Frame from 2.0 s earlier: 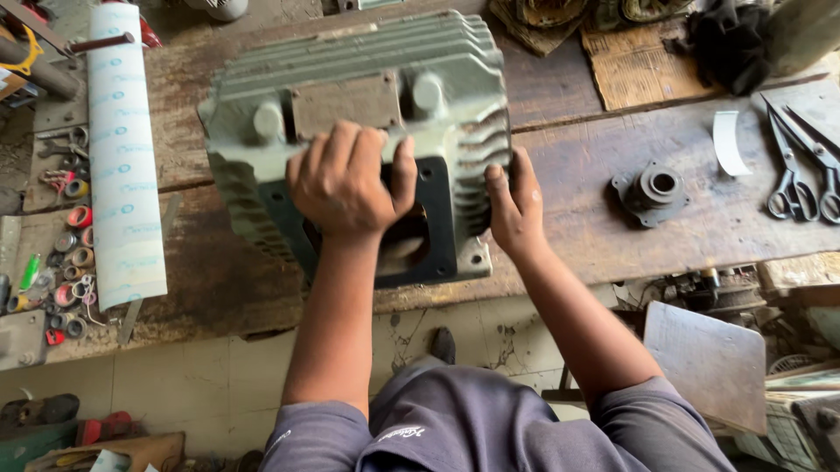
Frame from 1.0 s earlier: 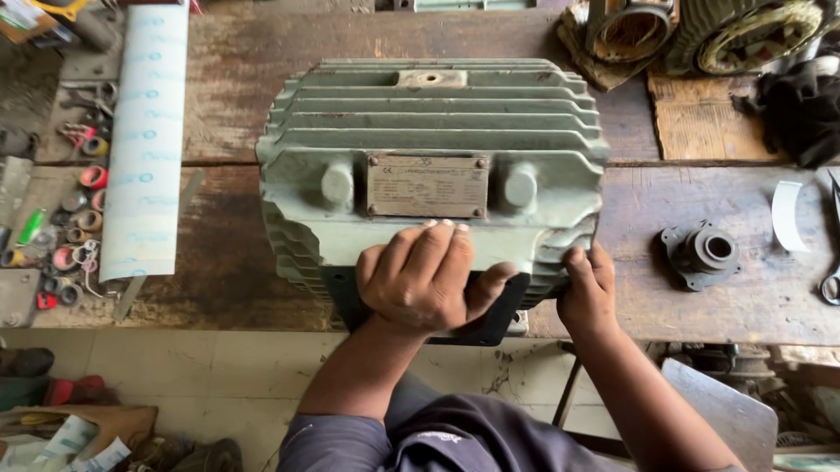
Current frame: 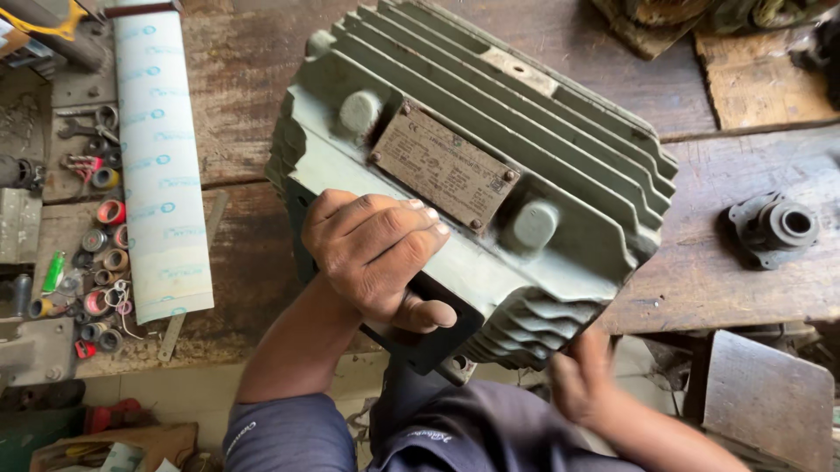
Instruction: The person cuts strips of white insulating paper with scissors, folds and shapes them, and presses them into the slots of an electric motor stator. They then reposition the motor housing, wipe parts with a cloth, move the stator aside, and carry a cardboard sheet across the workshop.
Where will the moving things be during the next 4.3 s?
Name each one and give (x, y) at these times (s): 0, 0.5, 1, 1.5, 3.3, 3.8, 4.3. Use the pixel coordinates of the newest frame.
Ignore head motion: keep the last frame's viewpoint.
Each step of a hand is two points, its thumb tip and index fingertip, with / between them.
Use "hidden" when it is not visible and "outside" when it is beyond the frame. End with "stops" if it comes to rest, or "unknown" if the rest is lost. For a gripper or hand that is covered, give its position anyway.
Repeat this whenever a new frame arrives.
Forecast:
large grey-green finned motor housing: (466, 190) (447, 212) (328, 293) (318, 335) (292, 35) (298, 24) (302, 15)
left hand: (459, 312)/(438, 227) (405, 369)/(402, 280) (358, 439)/(358, 366) (361, 406)/(342, 344) unknown
right hand: (562, 348)/(563, 314) (670, 203)/(612, 133) (624, 307)/(598, 203) (596, 315)/(590, 200) (315, 15)/outside unknown

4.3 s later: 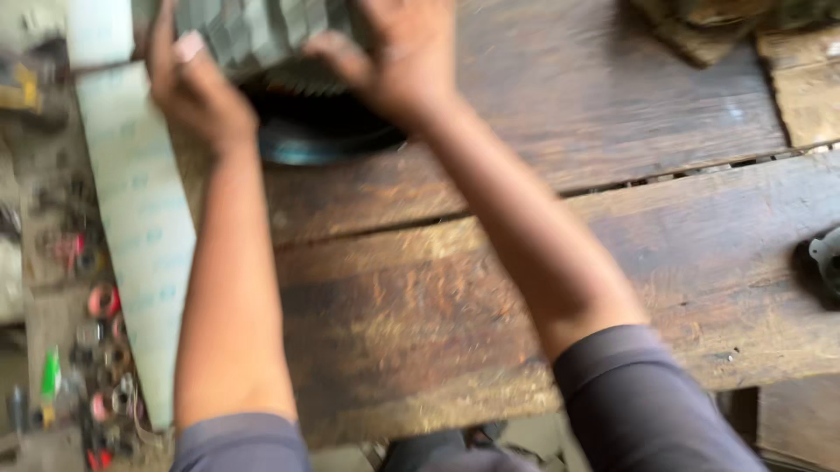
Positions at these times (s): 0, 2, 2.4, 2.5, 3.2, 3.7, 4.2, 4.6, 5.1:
large grey-green finned motor housing: (295, 59) (324, 29) (326, 29) (306, 20) (341, 65) stops
black wiping cloth: outside outside outside outside outside (744, 226) (551, 222) (337, 270) (514, 456)
left hand: (188, 49)/(175, 13) (191, 92)/(203, 80) (196, 99)/(215, 90) (193, 96)/(206, 85) (514, 222)/(509, 213) (621, 198)/(648, 193) (441, 333)/(451, 320) (309, 311)/(318, 296) (332, 411)/(341, 397)

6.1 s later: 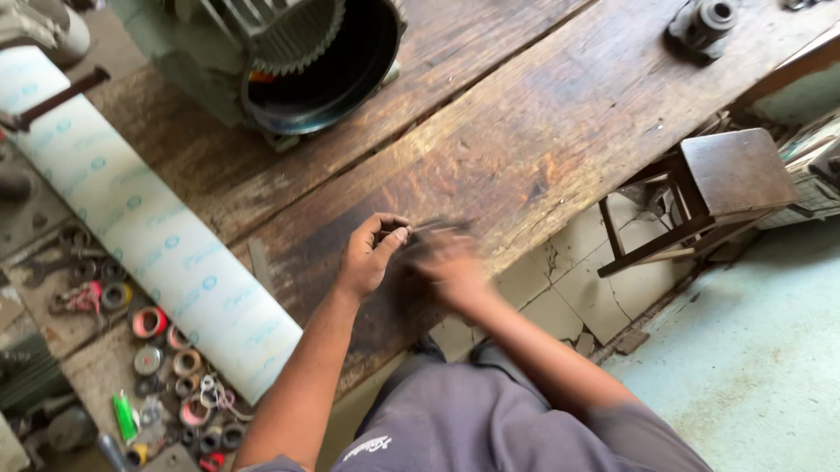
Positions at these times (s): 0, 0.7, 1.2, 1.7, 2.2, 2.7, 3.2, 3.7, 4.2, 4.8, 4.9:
black wiping cloth: (427, 249) (431, 236) (454, 264) (479, 207) (714, 160) (609, 127) outside outside stops
short white insulating paper strip: outside outside outside outside outside outside outside (653, 30) (758, 50) (454, 339) (435, 385)
dark metal flanged hub: (705, 25) (705, 25) (705, 25) (705, 25) (705, 25) (705, 25) (673, 54) (687, 38) outside stops
left hand: (400, 234)/(404, 228) (416, 217)/(420, 209) (471, 207)/(473, 201) (513, 202)/(513, 194) (506, 168)/(506, 164) (612, 97)/(609, 90) (660, 91)/(645, 33) (663, 92)/(637, 32) (699, 32)/(677, 27) (449, 345)/(438, 344) (432, 396)/(420, 398)
right hand: (447, 261)/(430, 243) (419, 268)/(409, 260) (460, 298)/(446, 291) (462, 236)/(447, 221) (690, 173)/(694, 163) (601, 160)/(590, 148) outside outside (792, 16)/outside (455, 346)/(440, 340) (424, 393)/(414, 391)

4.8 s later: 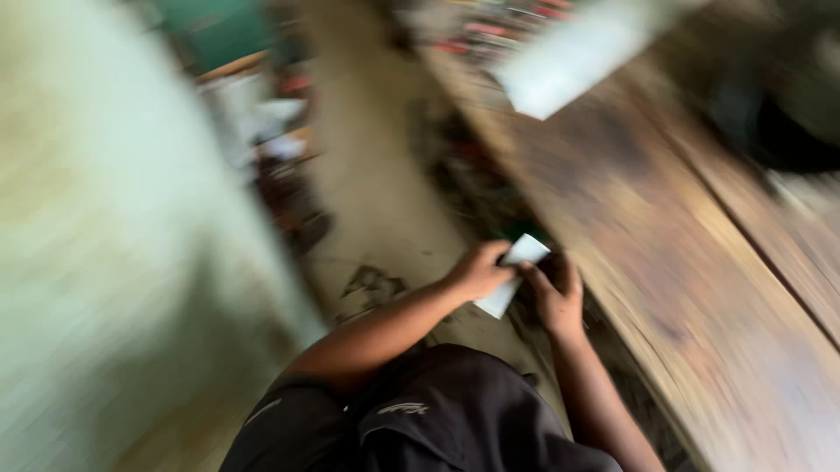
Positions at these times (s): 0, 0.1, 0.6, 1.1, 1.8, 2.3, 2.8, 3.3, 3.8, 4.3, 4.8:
short white insulating paper strip: (512, 275) (467, 252) (332, 175) (253, 113) (242, 119) hidden hidden hidden hidden hidden hidden
left hand: (520, 263)/(515, 257) (476, 242)/(469, 234) (332, 176)/(327, 174) (249, 106)/(241, 104) (241, 123)/(235, 121) (256, 110)/(243, 115) (308, 108)/(326, 116) (589, 203)/(594, 226) (834, 320)/(817, 332) outside outside
right hand: (528, 264)/(534, 251) (484, 233)/(487, 224) (352, 168)/(353, 166) (313, 146)/(317, 152) (287, 124)/(281, 113) (286, 117)/(285, 104) (309, 141)/(316, 125) (556, 230)/(591, 197) (725, 425)/(770, 435) outside outside

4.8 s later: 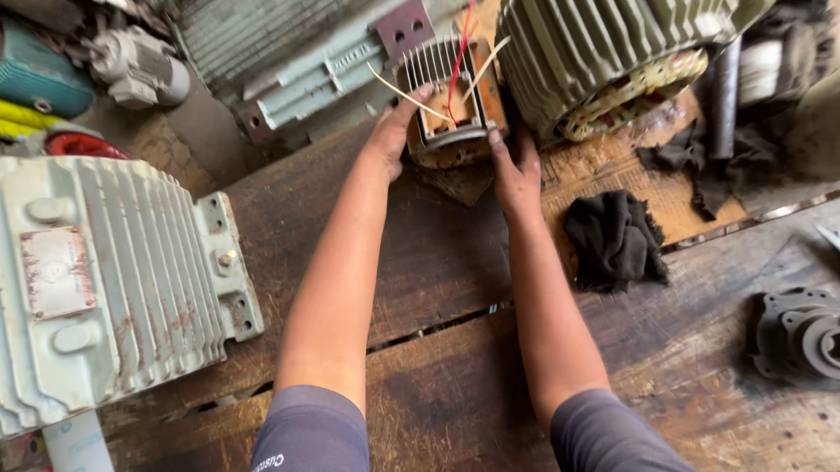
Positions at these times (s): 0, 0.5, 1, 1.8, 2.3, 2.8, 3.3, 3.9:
small stator with red and cream leads: (449, 102) (385, 148) (322, 176) (425, 118) (439, 122) (445, 110) hidden hidden
stained ragged cardboard piece: (459, 177) (459, 126) (433, 119) (435, 275) (433, 281) (425, 280) outside outside
left hand: (428, 83)/(429, 82) (332, 167)/(359, 149) (263, 204)/(310, 175) (386, 111)/(405, 105) (402, 95)/(384, 94) (331, 438)/(328, 403) outside outside
right hand: (493, 130)/(511, 108) (467, 157)/(482, 136) (437, 197)/(442, 174) (445, 374)/(444, 356) (441, 369)/(440, 350) (470, 267)/(478, 233) outside outside

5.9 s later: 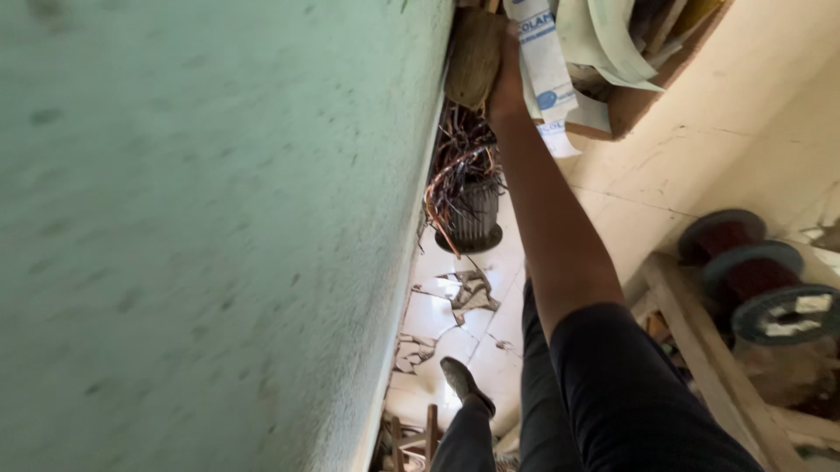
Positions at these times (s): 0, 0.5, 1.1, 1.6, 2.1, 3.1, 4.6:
stained ragged cardboard piece: (475, 59) (455, 54) (460, 32) hidden hidden hidden hidden
right hand: (509, 2)/outside (479, 16)/outside (456, 36)/outside (626, 418)/(630, 365) outside outside outside

